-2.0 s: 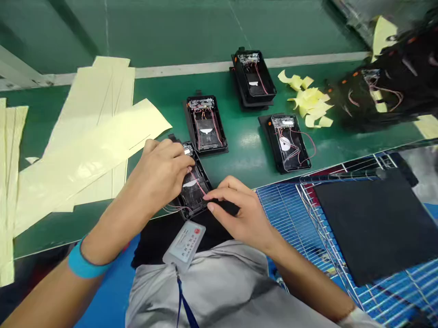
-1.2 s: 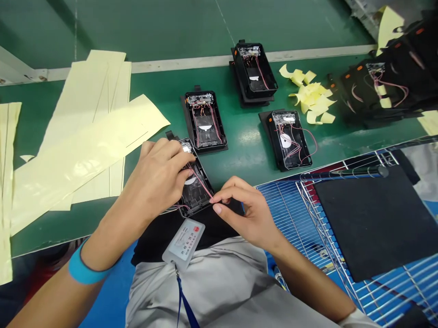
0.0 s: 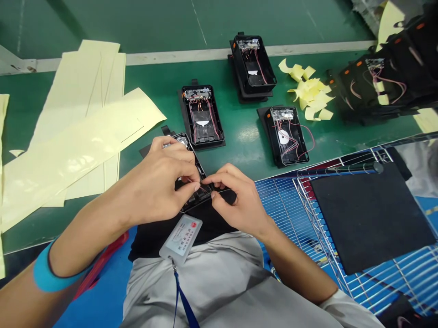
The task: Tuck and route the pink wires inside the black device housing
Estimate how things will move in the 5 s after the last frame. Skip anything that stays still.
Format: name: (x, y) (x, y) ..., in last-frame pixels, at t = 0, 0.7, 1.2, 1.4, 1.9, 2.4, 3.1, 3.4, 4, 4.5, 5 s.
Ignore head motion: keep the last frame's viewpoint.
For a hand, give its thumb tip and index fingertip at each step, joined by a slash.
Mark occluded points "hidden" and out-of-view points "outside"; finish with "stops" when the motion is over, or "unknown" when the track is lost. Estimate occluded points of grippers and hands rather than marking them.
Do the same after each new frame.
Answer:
black device housing: (187, 173) (186, 173) (179, 173) (179, 174) (179, 173) (180, 173) (179, 172) stops
left hand: (196, 180)/(195, 189) (191, 172)/(192, 181) (191, 174)/(192, 184) (188, 174)/(191, 185) (184, 179)/(189, 189) (195, 181)/(195, 190) (195, 183)/(190, 196) (196, 182)/(192, 194) (193, 183)/(193, 193) (196, 181)/(194, 192) (197, 180)/(195, 192)
right hand: (215, 192)/(203, 184) (215, 196)/(203, 193) (212, 190)/(210, 197) (213, 190)/(209, 193) (211, 192)/(209, 193) (211, 194)/(208, 191) (214, 192)/(207, 189) (212, 192)/(208, 190) (213, 188)/(208, 189) (215, 193)/(209, 187) (213, 193)/(211, 193)

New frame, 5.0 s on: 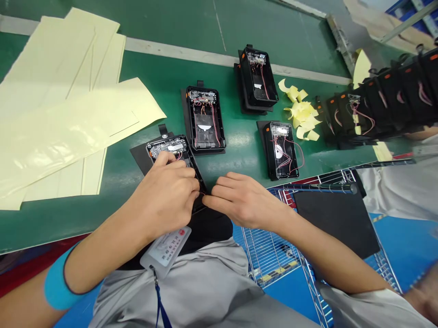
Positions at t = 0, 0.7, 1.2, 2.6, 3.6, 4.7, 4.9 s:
left hand: (196, 188)/(192, 200) (197, 184)/(191, 193) (193, 190)/(188, 201) (190, 185)/(184, 193) stops
right hand: (212, 203)/(208, 202) (211, 200)/(210, 201) (212, 201)/(211, 202) (212, 200)/(211, 202) (211, 202)/(210, 202) (209, 215)/(202, 193) (210, 222)/(201, 194)

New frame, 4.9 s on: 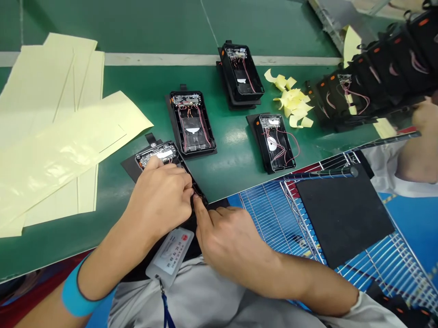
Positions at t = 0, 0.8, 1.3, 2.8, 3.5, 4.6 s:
left hand: (186, 186)/(182, 199) (186, 185)/(182, 199) (187, 184)/(182, 198) (184, 188)/(187, 195) (176, 190)/(186, 180) (174, 188)/(190, 180)
right hand: (208, 225)/(196, 198) (218, 216)/(207, 222) (219, 217)/(206, 219) (209, 224)/(195, 193) (207, 224)/(195, 192) (202, 218)/(194, 196)

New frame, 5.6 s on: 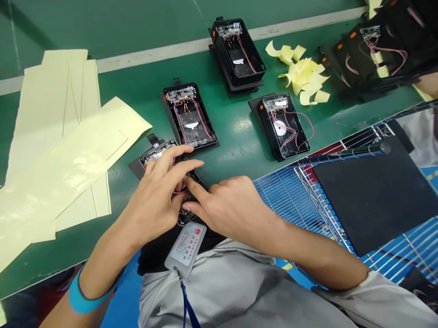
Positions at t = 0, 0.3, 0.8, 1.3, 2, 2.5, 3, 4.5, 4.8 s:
pink wires: (182, 191) (182, 192) (178, 194) (178, 195) (176, 195) (174, 195) stops
left hand: (175, 187)/(201, 168) (176, 189)/(204, 166) (179, 191)/(190, 164) (173, 198)/(178, 180) stops
right hand: (187, 202)/(190, 174) (191, 201)/(190, 176) (191, 201)/(187, 180) (194, 196)/(187, 183) (192, 198)/(189, 186) (179, 206)/(184, 185) (178, 210)/(185, 188) (169, 215)/(185, 187) (171, 227)/(184, 189)

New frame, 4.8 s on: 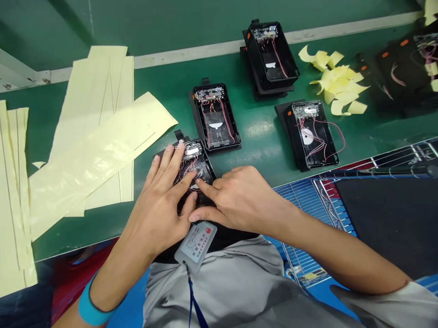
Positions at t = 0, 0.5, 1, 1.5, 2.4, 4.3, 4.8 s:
right hand: (190, 221)/(202, 186) (185, 228)/(205, 189) (184, 228)/(203, 189) (186, 226)/(202, 187) (189, 206)/(198, 188) (238, 181)/(228, 177) (239, 182)/(228, 175)

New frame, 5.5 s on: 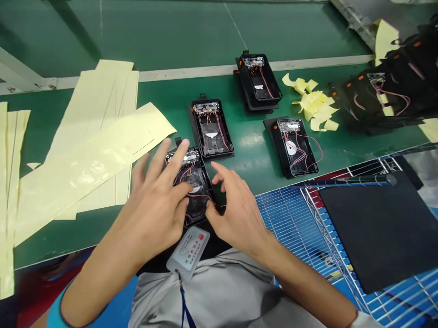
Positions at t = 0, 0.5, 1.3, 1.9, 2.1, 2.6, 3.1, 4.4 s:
pink wires: (196, 195) (200, 188) (205, 191) (205, 190) (206, 189) (205, 187) (205, 183) (200, 178)
left hand: (186, 195)/(187, 194) (193, 191)/(191, 197) (197, 184)/(197, 189) (199, 180)/(197, 186) (199, 179)/(198, 184) (200, 177)/(197, 183) (198, 175)/(194, 181) (196, 170)/(194, 174)
right hand: (214, 200)/(212, 165) (212, 197)/(209, 167) (207, 221)/(206, 201) (204, 225)/(206, 199) (198, 228)/(205, 196) (188, 231)/(207, 194) (189, 224)/(209, 191) (185, 221)/(202, 182)

